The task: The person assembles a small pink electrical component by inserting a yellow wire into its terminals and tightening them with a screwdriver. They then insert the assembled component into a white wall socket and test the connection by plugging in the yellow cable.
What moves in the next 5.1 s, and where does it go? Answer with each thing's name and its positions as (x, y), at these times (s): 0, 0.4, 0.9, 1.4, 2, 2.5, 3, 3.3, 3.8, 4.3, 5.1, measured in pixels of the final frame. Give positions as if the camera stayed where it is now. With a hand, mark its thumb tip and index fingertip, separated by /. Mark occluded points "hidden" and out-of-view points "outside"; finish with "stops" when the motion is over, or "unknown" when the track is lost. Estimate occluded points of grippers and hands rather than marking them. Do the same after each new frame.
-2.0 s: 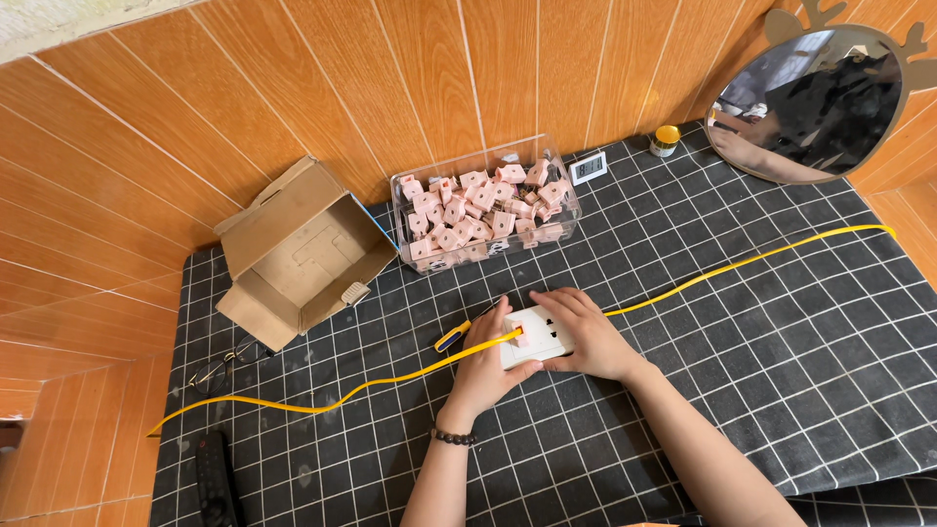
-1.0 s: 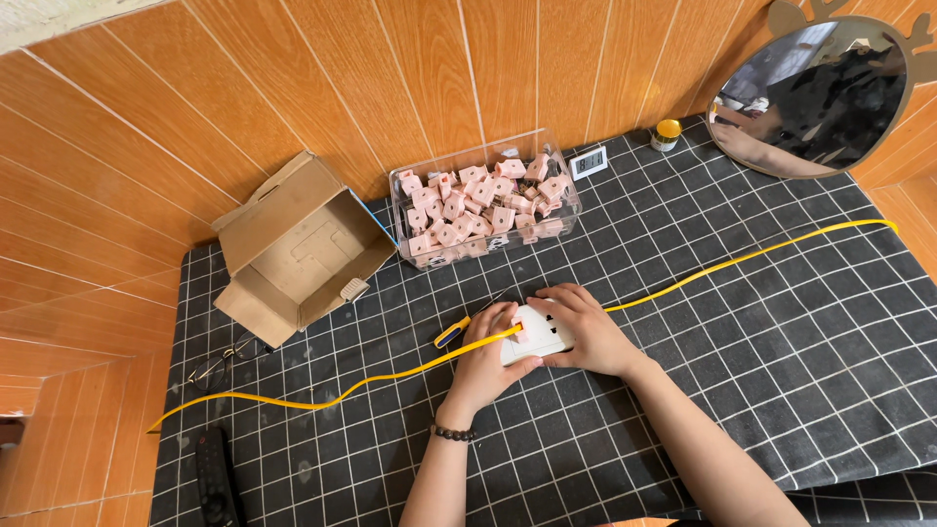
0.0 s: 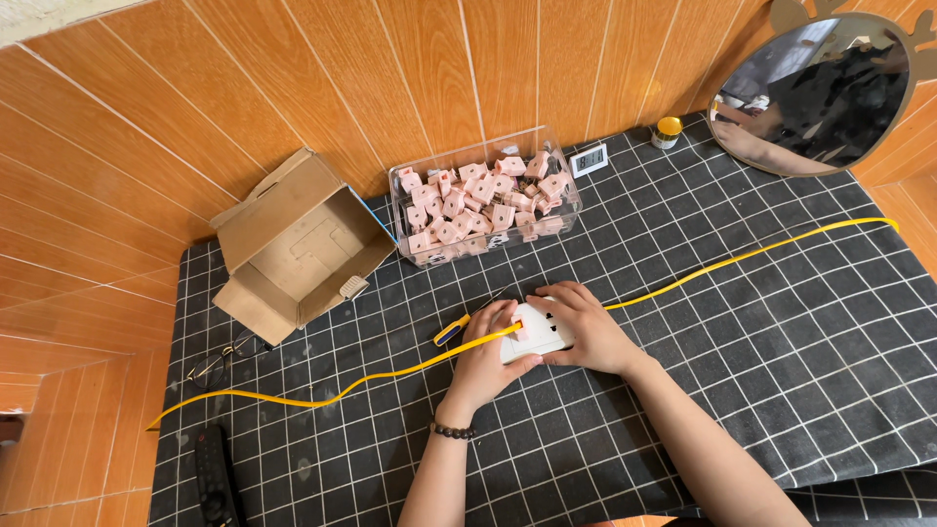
white double socket with yellow cord: (537, 331) (537, 330) (537, 330) (536, 329) (537, 331) (537, 329) (517, 344) (534, 328) stops
pink plug with yellow cable: (520, 326) (520, 326) (520, 326) (520, 326) (520, 326) (520, 326) (519, 324) (535, 302) (552, 315) stops
right hand: (536, 364)/(529, 297) (536, 363)/(529, 298) (537, 362)/(529, 298) (535, 364)/(532, 291) (536, 363)/(529, 297) (537, 364)/(531, 291) (510, 345)/(512, 311) (521, 320)/(523, 300) (541, 330)/(543, 307) (541, 348)/(551, 274) (540, 353)/(543, 289)

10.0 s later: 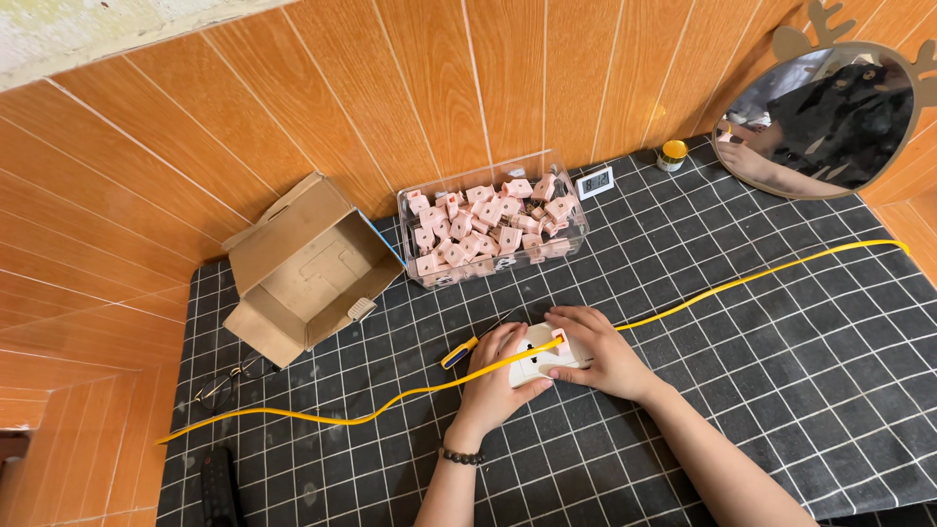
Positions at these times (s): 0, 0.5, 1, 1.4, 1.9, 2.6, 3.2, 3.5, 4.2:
white double socket with yellow cord: (545, 353) (545, 352) (545, 352) (544, 353) (543, 352) (546, 353) (581, 306) (693, 263) (692, 269)
pink plug with yellow cable: (559, 340) (559, 340) (559, 340) (559, 340) (559, 340) (559, 340) (526, 357) (524, 340) (536, 326)
left hand: (551, 384)/(523, 324) (548, 379)/(526, 328) (547, 380)/(525, 328) (546, 380)/(525, 327) (546, 380)/(523, 328) (545, 375)/(528, 329) (526, 374)/(517, 351) (524, 360)/(515, 329) (507, 345)/(530, 324)
right hand: (548, 377)/(546, 315) (548, 375)/(544, 320) (548, 375)/(544, 321) (548, 377)/(546, 318) (547, 375)/(544, 319) (550, 393)/(552, 305) (584, 333)/(623, 281) (670, 282)/(761, 260) (538, 310)/(525, 328)

